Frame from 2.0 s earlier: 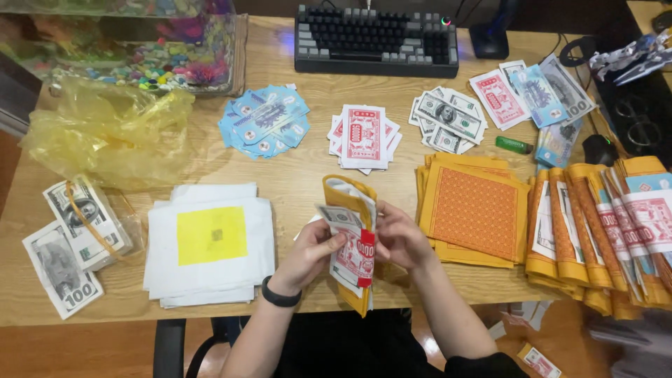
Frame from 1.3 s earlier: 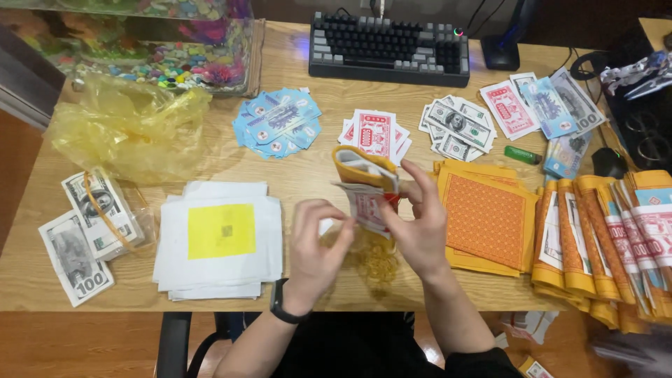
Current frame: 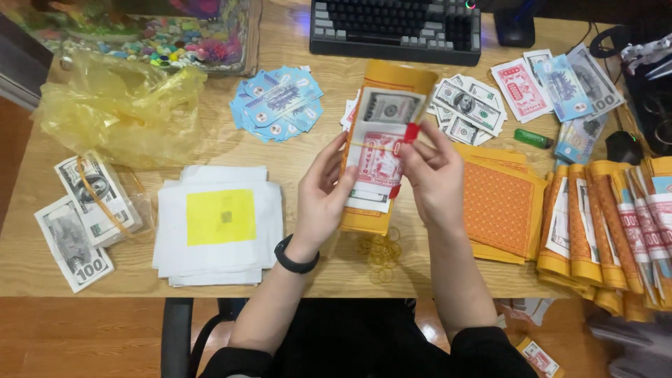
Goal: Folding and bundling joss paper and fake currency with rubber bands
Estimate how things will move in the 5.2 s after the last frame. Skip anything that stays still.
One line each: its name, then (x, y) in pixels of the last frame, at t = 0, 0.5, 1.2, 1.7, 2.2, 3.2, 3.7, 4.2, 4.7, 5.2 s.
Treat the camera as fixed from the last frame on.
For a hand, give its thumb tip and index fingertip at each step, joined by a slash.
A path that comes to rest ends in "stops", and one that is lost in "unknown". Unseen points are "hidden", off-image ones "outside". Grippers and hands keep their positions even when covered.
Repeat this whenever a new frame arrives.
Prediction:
orange joss paper bundle with banknotes and red tab: (382, 147) (353, 180) (447, 208) outside outside outside hidden hidden hidden hidden
orange patterned joss paper sheets: (496, 208) (496, 208) (496, 208) (496, 208) (496, 208) (496, 208) (490, 198) (490, 168) (389, 201) (395, 200)
left hand: (351, 169)/(340, 132) (341, 153)/(339, 150) (424, 184)/(417, 161) (428, 189)/(440, 179) (418, 191)/(435, 195) (463, 241)/(469, 230) (443, 226)/(455, 218) (478, 220)/(464, 175) (371, 203)/(371, 165) (228, 180)/(224, 177)
right hand: (403, 150)/(419, 116) (371, 185)/(372, 165) (454, 244)/(424, 209) outside outside (563, 207)/(552, 191) (495, 250)/(488, 206) (509, 208)/(508, 185) (425, 196)/(407, 172) (407, 197)/(412, 182)

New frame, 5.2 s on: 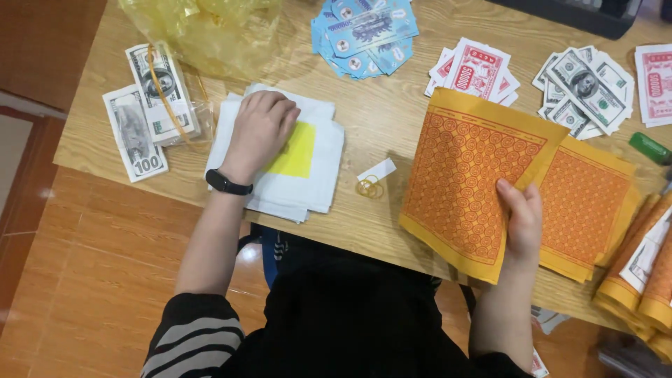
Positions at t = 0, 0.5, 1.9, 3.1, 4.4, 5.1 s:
orange patterned joss paper sheets: (475, 181) (478, 181) (459, 166) (473, 163) (409, 171) (401, 169)
white joss paper sheets with yellow square: (281, 152) (281, 151) (442, 169) (466, 167) hidden hidden
left hand: (296, 111)/(292, 106) (292, 112)/(288, 116) (391, 129)/(393, 127) (408, 165)/(418, 147) (411, 168)/(406, 152) (403, 164)/(406, 150)
right hand: (493, 181)/(504, 166) (509, 182)/(513, 157) (472, 179)/(475, 152) (521, 190)/(521, 166) (491, 127)/(479, 111) (578, 120)/(592, 67)

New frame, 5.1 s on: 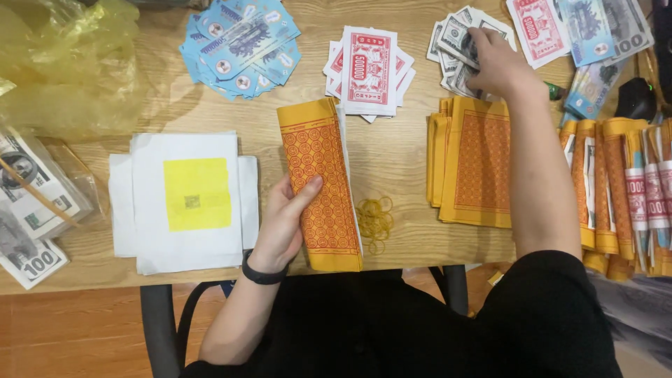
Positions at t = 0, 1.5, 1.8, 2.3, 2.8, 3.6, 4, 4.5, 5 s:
orange patterned joss paper sheets: (320, 186) (285, 196) (270, 204) (234, 180) (265, 170) (267, 177) (268, 176) (269, 174) (272, 170)
fake hundred-dollar bill: (467, 44) (273, 200) (252, 206) (208, 184) (236, 178) (247, 179) (250, 177) stops
blue fake banknote: (245, 42) (245, 42) (245, 42) (243, 34) (296, 141) (298, 140) (301, 139) (300, 136) (304, 128)
red and white joss banknote: (370, 70) (370, 70) (370, 70) (370, 70) (370, 70) (370, 70) (365, 62) stops
left hand: (319, 183)/(320, 165) (273, 190)/(271, 166) (258, 196)/(256, 169) (223, 181)/(219, 159) (261, 163)/(261, 142) (260, 174)/(262, 148) (263, 173)/(267, 148) stops
right hand: (473, 84)/(471, 29) (290, 95)/(269, 86) (270, 67)/(223, 26) (239, 18)/(227, 17) (289, 159)/(274, 124) (336, 70)/(362, 47) (344, 90)/(363, 39) (340, 86)/(360, 58) (358, 71)/(355, 73)

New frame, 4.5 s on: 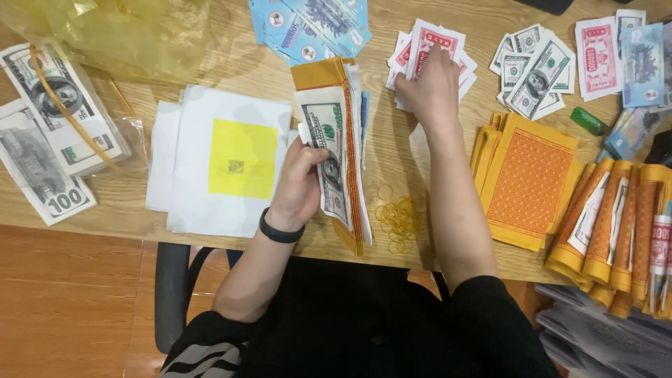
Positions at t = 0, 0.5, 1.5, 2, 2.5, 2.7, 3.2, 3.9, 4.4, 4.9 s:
orange patterned joss paper sheets: (331, 155) (333, 152) (379, 145) (374, 139) (378, 141) (363, 127) (385, 144) (397, 149) (403, 136) (280, 124)
fake hundred-dollar bill: (327, 158) (331, 156) (382, 150) (370, 143) (376, 147) (361, 134) (387, 147) (397, 152) (401, 141) (282, 135)
red and white joss banknote: (434, 58) (437, 55) (418, 165) (447, 148) (443, 157) (451, 133) (421, 152) (402, 166) (408, 152) (304, 148)
left hand: (326, 152)/(335, 123) (327, 148)/(332, 125) (364, 145)/(364, 108) (363, 135)/(365, 106) (369, 137)/(377, 119) (354, 129)/(363, 107) (380, 138)/(363, 100) (395, 148)/(374, 106) (392, 144)/(382, 114) (277, 133)/(274, 108)
right hand: (403, 79)/(430, 54) (427, 67)/(424, 69) (405, 153)/(419, 135) (431, 138)/(448, 123) (424, 139)/(430, 119) (524, 144)/(501, 79) (388, 168)/(435, 114) (410, 147)/(407, 120) (425, 143)/(403, 132) (385, 192)/(385, 184)

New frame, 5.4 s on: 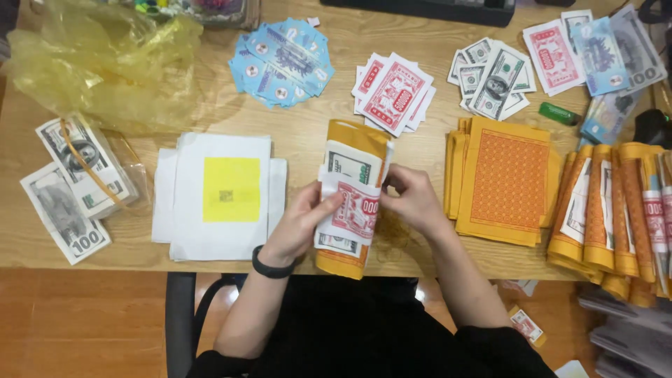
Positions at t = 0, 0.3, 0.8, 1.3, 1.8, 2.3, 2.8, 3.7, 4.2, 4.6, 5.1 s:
orange patterned joss paper sheets: (351, 200) (363, 202) (353, 203) (390, 149) (348, 127) (407, 139) (411, 105) (456, 174) outside outside hidden
fake hundred-dollar bill: (348, 202) (361, 202) (351, 204) (388, 165) (387, 163) (386, 162) (407, 111) (453, 178) hidden hidden hidden
red and white joss banknote: (353, 210) (366, 210) (356, 211) (389, 175) (375, 149) (385, 165) (405, 126) (458, 187) hidden hidden hidden
yellow rubber band: (384, 193) (386, 195) (388, 197) (374, 182) (379, 163) (385, 144) (390, 125) (457, 196) hidden hidden hidden
left hand: (343, 191)/(347, 186) (361, 193)/(362, 189) (349, 193)/(354, 188) (367, 189)/(358, 172) (378, 167)/(372, 170) (300, 146)/(308, 143) (364, 145)/(355, 103) (439, 186)/(441, 176) (426, 187)/(436, 178) (425, 190)/(434, 192) (475, 214)/(486, 204)
right hand: (363, 193)/(367, 182) (374, 201)/(376, 172) (409, 200)/(414, 158) (395, 168)/(445, 116) (370, 152)/(387, 116) (410, 149)/(474, 109) (420, 128)/(429, 104) (476, 212)/(443, 183) outside outside (555, 175)/(559, 161)

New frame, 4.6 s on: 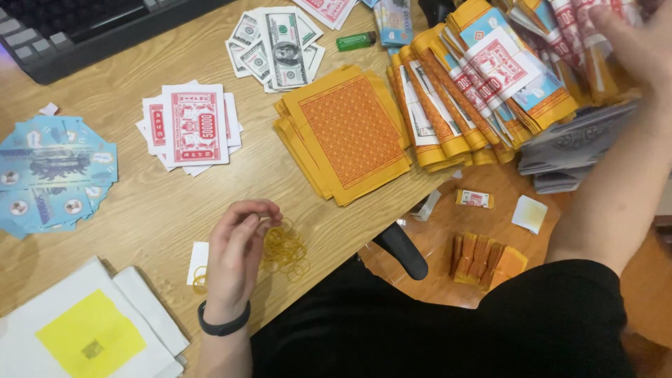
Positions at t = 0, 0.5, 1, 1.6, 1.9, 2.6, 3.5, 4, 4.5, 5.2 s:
orange patterned joss paper sheets: (346, 132) (346, 132) (347, 128) (305, 146) (283, 147) (276, 161) (237, 221) (239, 223) (244, 226) (218, 227)
white joss paper sheets with yellow square: (90, 340) (90, 340) (90, 340) (90, 340) (90, 340) (90, 343) (243, 227) (243, 230) (247, 232) (225, 241)
left hand: (257, 218)/(267, 212) (336, 186)/(339, 170) (337, 184)/(336, 170) (158, 282)/(149, 262) (142, 319)/(71, 320) (69, 370)/(49, 351) (167, 255)/(136, 232) (164, 259)/(122, 238) (177, 256)/(160, 239) (157, 313)/(133, 288)
right hand: (594, 5)/(617, 10) (377, 104)/(375, 88) (368, 103)/(373, 102) (323, 119)/(314, 108) (303, 123)/(311, 122) (293, 134)/(295, 134) (269, 183)/(253, 155) (273, 188)/(254, 158) (282, 194)/(264, 162) (271, 196)/(257, 176)

